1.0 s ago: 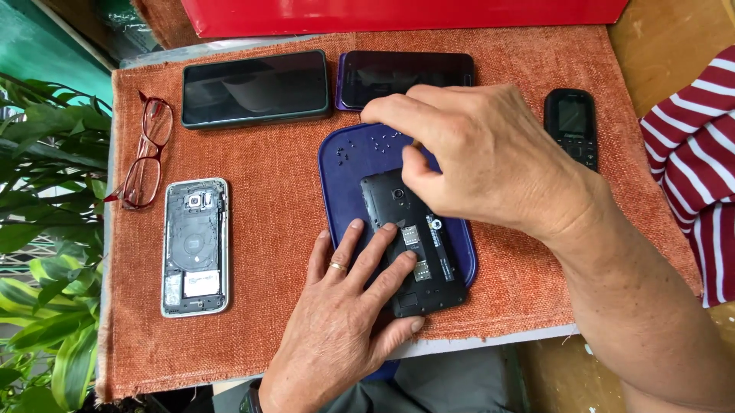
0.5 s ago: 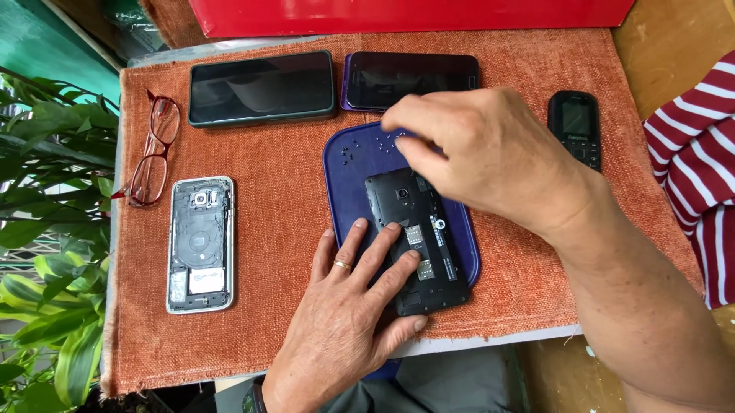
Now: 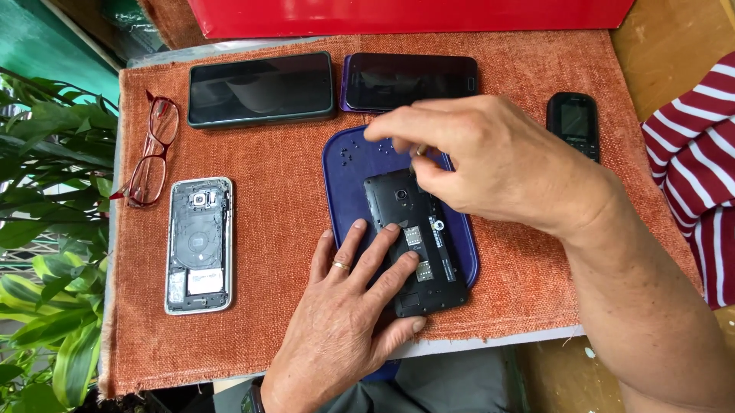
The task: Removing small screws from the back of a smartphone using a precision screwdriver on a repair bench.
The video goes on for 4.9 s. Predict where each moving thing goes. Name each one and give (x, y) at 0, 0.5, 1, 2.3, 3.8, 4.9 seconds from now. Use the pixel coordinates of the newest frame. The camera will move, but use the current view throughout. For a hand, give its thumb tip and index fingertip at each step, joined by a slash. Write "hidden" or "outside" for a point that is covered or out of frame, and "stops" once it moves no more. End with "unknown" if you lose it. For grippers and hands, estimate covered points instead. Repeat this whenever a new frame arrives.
right hand: (421, 152)/(367, 131) (406, 152)/(370, 108) (394, 138)/(388, 121) (406, 162)/(360, 143) (403, 145)/(376, 132) (419, 144)/(361, 114)

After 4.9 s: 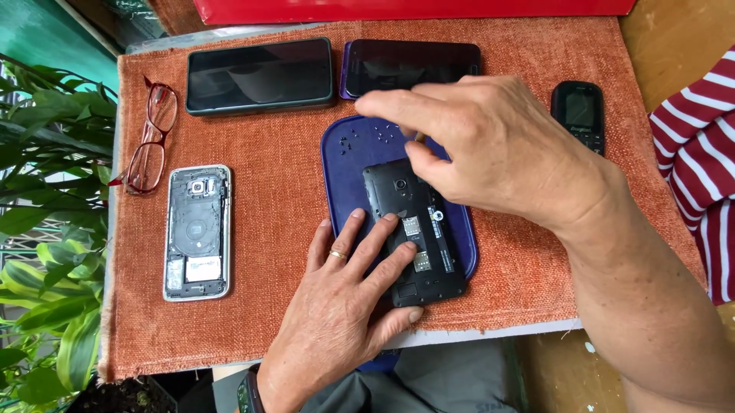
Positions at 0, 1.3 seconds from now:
right hand: (418, 132)/(359, 100) (394, 136)/(377, 96)

